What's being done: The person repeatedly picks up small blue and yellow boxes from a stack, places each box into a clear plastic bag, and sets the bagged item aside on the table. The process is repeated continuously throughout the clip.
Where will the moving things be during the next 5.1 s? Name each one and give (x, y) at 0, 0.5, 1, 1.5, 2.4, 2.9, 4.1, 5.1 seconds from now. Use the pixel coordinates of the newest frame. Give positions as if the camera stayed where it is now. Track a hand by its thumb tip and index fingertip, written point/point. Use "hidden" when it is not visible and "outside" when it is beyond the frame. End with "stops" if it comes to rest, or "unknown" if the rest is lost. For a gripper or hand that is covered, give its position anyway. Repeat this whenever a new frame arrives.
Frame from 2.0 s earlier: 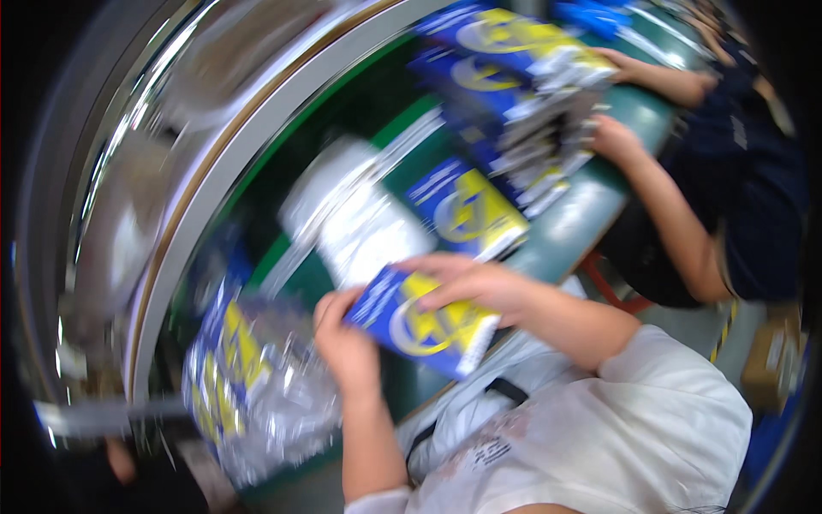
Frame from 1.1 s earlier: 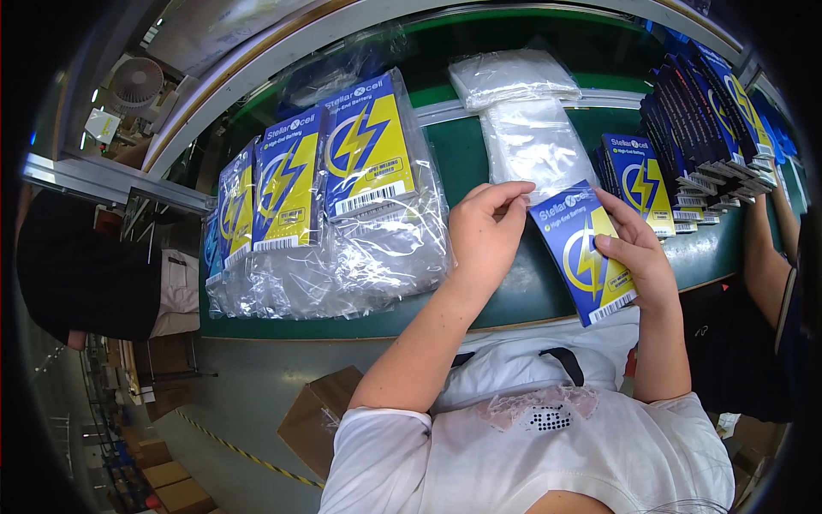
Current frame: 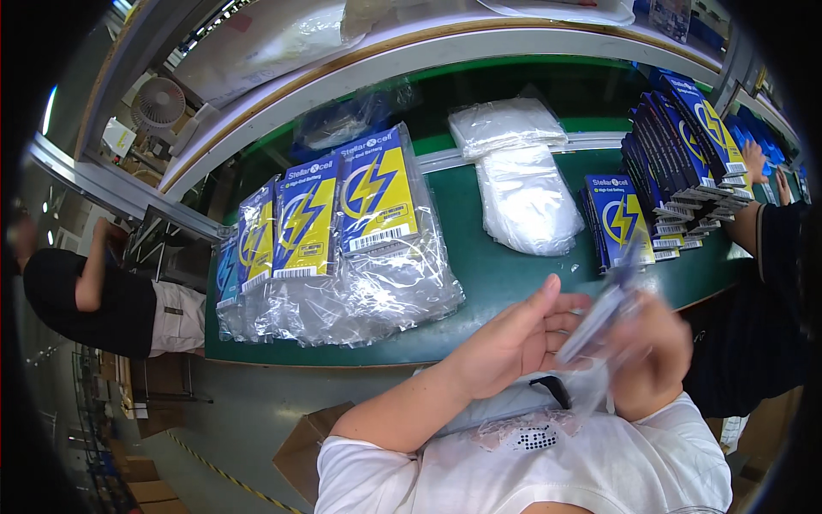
blue and yellow battery box: (604, 312) (211, 228) (253, 221) stops
blue and yellow battery box: (619, 220) (619, 220) (619, 220) (619, 220) (606, 263) (547, 279) (539, 259) (583, 270)
clear plastic bag: (598, 332) (215, 242) (253, 238) stops
clear plastic bag: (527, 199) (527, 199) (527, 199) (527, 199) (564, 196) (550, 193) (546, 198) (576, 274)
left hand: (558, 292)/(591, 301) (195, 240)/(200, 227) (242, 234)/(244, 226) (188, 307)/(172, 262) (519, 227)/(526, 203) (503, 233)/(506, 218) (506, 253)/(499, 222) (527, 260)/(537, 245)
right hand: (601, 347)/(603, 317) (515, 336)/(506, 301) (331, 279)/(313, 219) (530, 188)/(563, 137) (601, 242)/(575, 230) (557, 265)/(532, 229) (548, 243)/(552, 235) (518, 358)/(502, 325)

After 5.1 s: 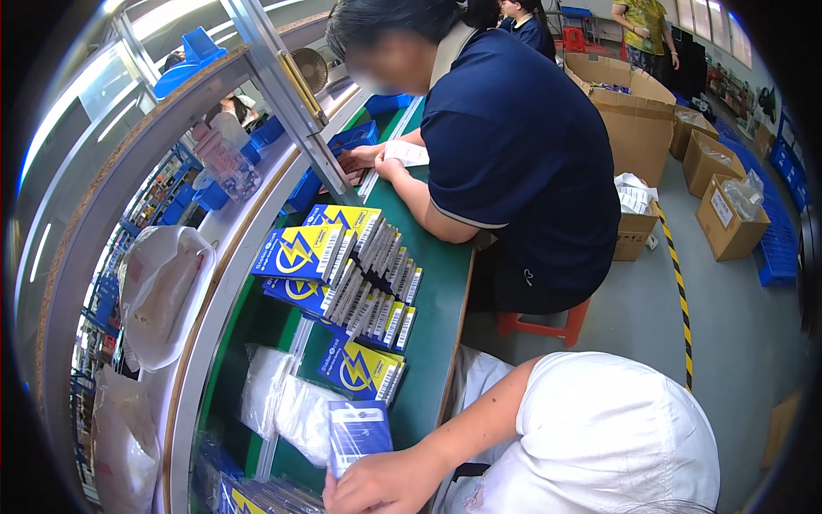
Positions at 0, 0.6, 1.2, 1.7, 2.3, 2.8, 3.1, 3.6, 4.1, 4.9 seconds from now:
blue and yellow battery box: (360, 438) (271, 496) (240, 510) outside outside outside outside outside outside outside
blue and yellow battery box: (360, 369) (360, 369) (360, 369) (352, 376) (367, 422) (380, 422) (384, 419) (388, 426) (393, 429) (395, 438)
stacks of bagged battery boxes: (257, 496) (257, 496) (257, 496) (257, 496) (257, 496) outside outside outside outside outside
clear plastic bag: (358, 447) (279, 504) (259, 513) outside outside outside outside outside outside outside
left hand: (321, 486)/(329, 459) outside/(256, 510) (268, 504)/(232, 504) (341, 452)/(335, 437) (320, 447)/(315, 443) (326, 453)/(297, 470) unknown
right hand: outside (363, 418)/(350, 414) (346, 388)/(331, 374) (364, 405)/(351, 364) (345, 413)/(341, 419) (363, 414)/(350, 409) (365, 412)/(351, 405) (365, 417)/(352, 408) (369, 421)/(360, 412) (371, 432)/(360, 421)

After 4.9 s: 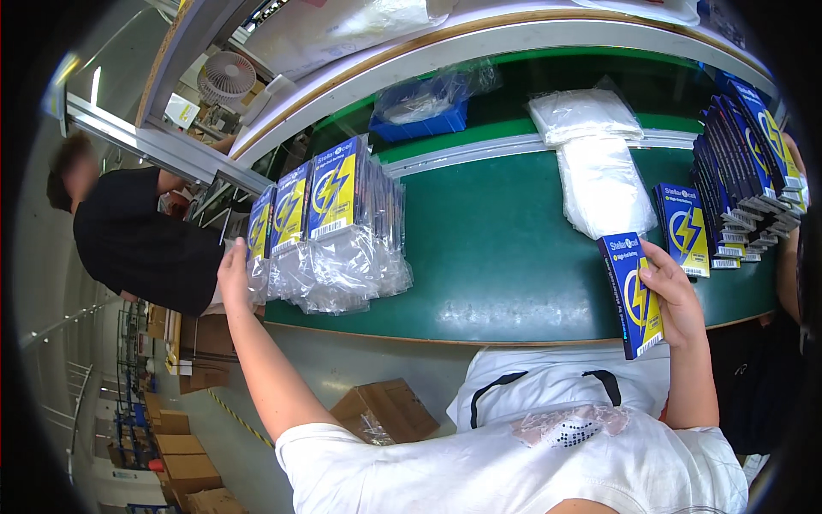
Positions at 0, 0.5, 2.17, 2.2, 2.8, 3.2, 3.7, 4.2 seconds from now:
blue and yellow battery box: (259, 226) (277, 216) hidden hidden hidden hidden hidden hidden
blue and yellow battery box: (633, 294) (637, 306) (609, 243) (607, 237) (636, 248) hidden hidden hidden
blue and yellow battery box: (683, 230) (683, 230) (683, 230) (683, 230) (683, 230) (682, 225) (683, 208) (617, 278)
stacks of bagged battery boxes: (321, 229) (346, 223) stops
clear plastic bag: (604, 186) (604, 186) (587, 193) (595, 195) (618, 244) hidden hidden hidden
left hand: (238, 239)/(242, 245) (226, 230)/(225, 213) (571, 212)/(572, 205) (565, 209)/(569, 207) (540, 240)/(560, 248) (481, 244)/(441, 212) (573, 215)/(588, 196) (563, 199)/(568, 199)
right hand: (644, 269)/(632, 244) (648, 285)/(638, 256) (607, 239)/(600, 245) (601, 242)/(593, 246) (558, 335)/(549, 301) (642, 229)/(667, 201) (644, 229)/(680, 189) (621, 251)/(591, 231)

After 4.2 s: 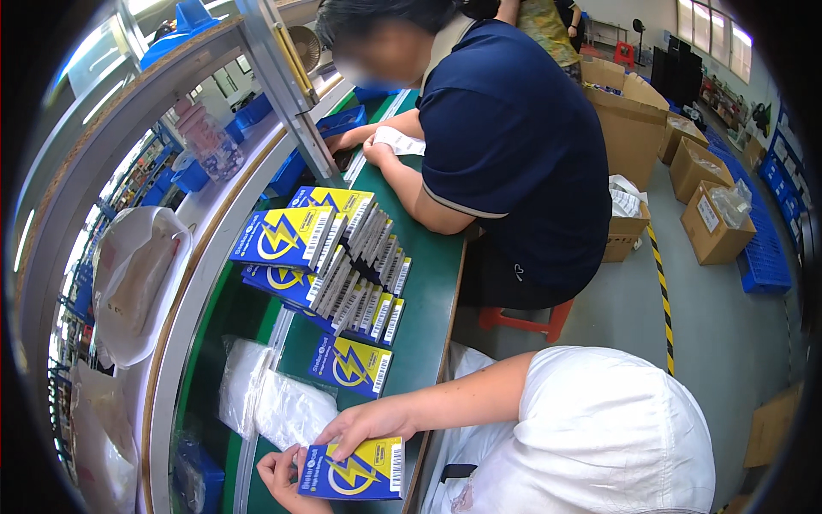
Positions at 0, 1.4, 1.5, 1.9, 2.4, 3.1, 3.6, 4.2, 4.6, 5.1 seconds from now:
blue and yellow battery box: (352, 468) (268, 432) (330, 469) (283, 510) outside outside outside outside outside hidden
blue and yellow battery box: (351, 365) (351, 365) (351, 365) (351, 365) (372, 385) (363, 426) (351, 450) (319, 467) (264, 410) outside
clear plastic bag: (295, 414) (290, 438) (343, 471) outside outside outside outside outside outside hidden
clear plastic bag: hidden hidden (290, 427) (290, 427) (290, 427) (291, 425) (290, 418) (290, 442) (303, 418) outside
left hand: (294, 456)/(296, 451) (338, 478)/(355, 450) (326, 482)/(350, 455) outside/(268, 512) outside (307, 453)/(295, 441) (315, 460)/(308, 450) (317, 462)/(309, 449) (342, 469)/(357, 442) outside
right hand: (334, 453)/(320, 456) (343, 456)/(304, 440) (346, 463)/(329, 468) (355, 477)/(314, 459) (399, 412)/(368, 373) (346, 405)/(346, 424) (346, 430)/(330, 425) (332, 449)/(348, 449) (343, 414)/(307, 415) (292, 445)/(254, 409)

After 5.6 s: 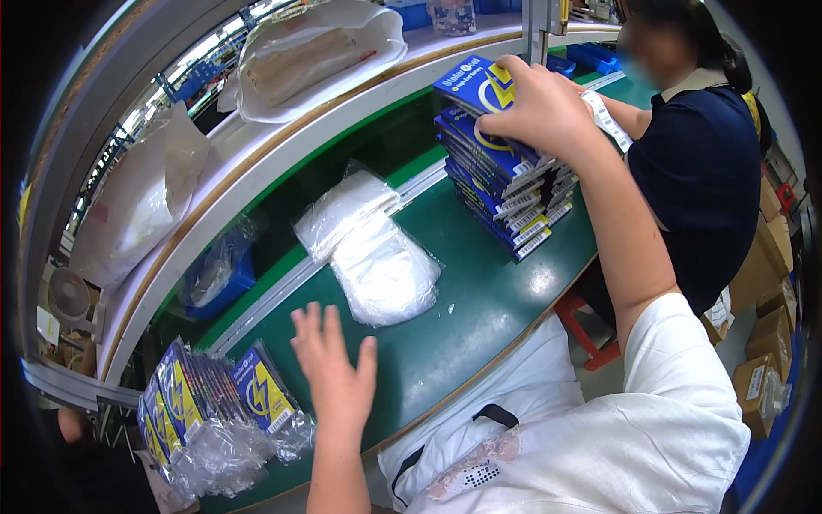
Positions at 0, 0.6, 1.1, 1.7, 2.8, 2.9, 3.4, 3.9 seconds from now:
blue and yellow battery box: (485, 89) (468, 269) (419, 336) (411, 300) (275, 356) (259, 371) (255, 389) (255, 389)
blue and yellow battery box: hidden hidden (488, 273) (488, 273) (488, 273) (488, 273) (469, 281) (449, 346)
clear plastic bag: (385, 271) (386, 267) (384, 261) (378, 265) (286, 370) (270, 383) (267, 403) (267, 403)
left hand: (365, 345)/(330, 310) (374, 311)/(377, 295) (371, 304)/(372, 301) (371, 310)/(364, 298) (298, 388)/(265, 361) (277, 388)/(237, 371) (380, 338)/(388, 310) (384, 317)/(384, 308)
right hand: (491, 123)/(509, 72) (465, 311)/(488, 238) (416, 312)/(396, 300) (420, 290)/(431, 292) (425, 375)/(401, 342) (439, 328)/(425, 301) (467, 313)/(479, 260) (453, 323)/(426, 313)

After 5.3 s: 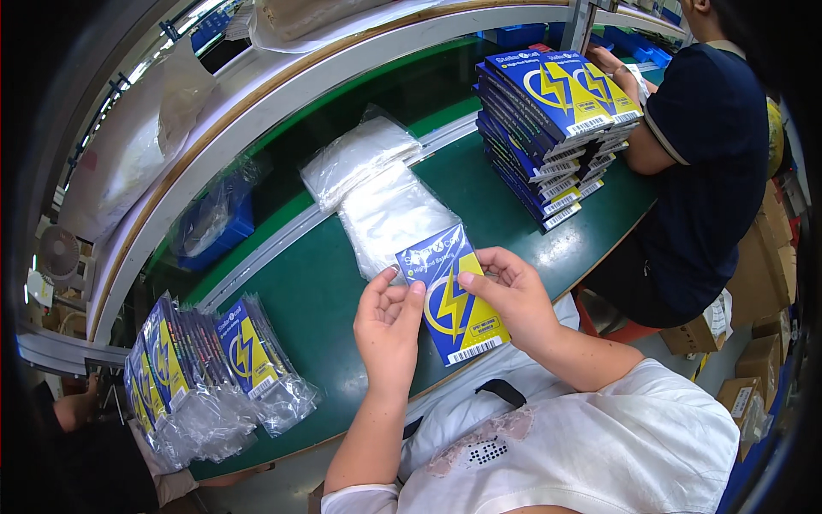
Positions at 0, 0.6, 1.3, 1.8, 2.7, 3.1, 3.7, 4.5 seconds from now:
blue and yellow battery box: (452, 294) (414, 248) (257, 332) (239, 338) stops
blue and yellow battery box: (546, 93) (546, 93) (546, 93) (546, 93) (534, 159) (444, 297) (456, 274) (456, 288)
clear plastic bag: (402, 229) (415, 244) (269, 349) (254, 352) (253, 360) stops
clear plastic bag: hidden hidden (398, 228) (398, 228) (397, 224) (397, 211) stops
left hand: (416, 285)/(400, 270) (434, 316)/(443, 281) (273, 355)/(243, 321) (281, 342)/(242, 321) (390, 257)/(383, 229) (389, 258)/(393, 244) (386, 249)/(381, 233) (397, 266)/(394, 259)
right hand: (463, 277)/(466, 268) (450, 312)/(441, 227) (432, 369)/(407, 339) (506, 218)/(497, 194) (562, 103)/(489, 107) (449, 269)/(418, 255) (459, 254)/(452, 238) (461, 268)/(457, 235)

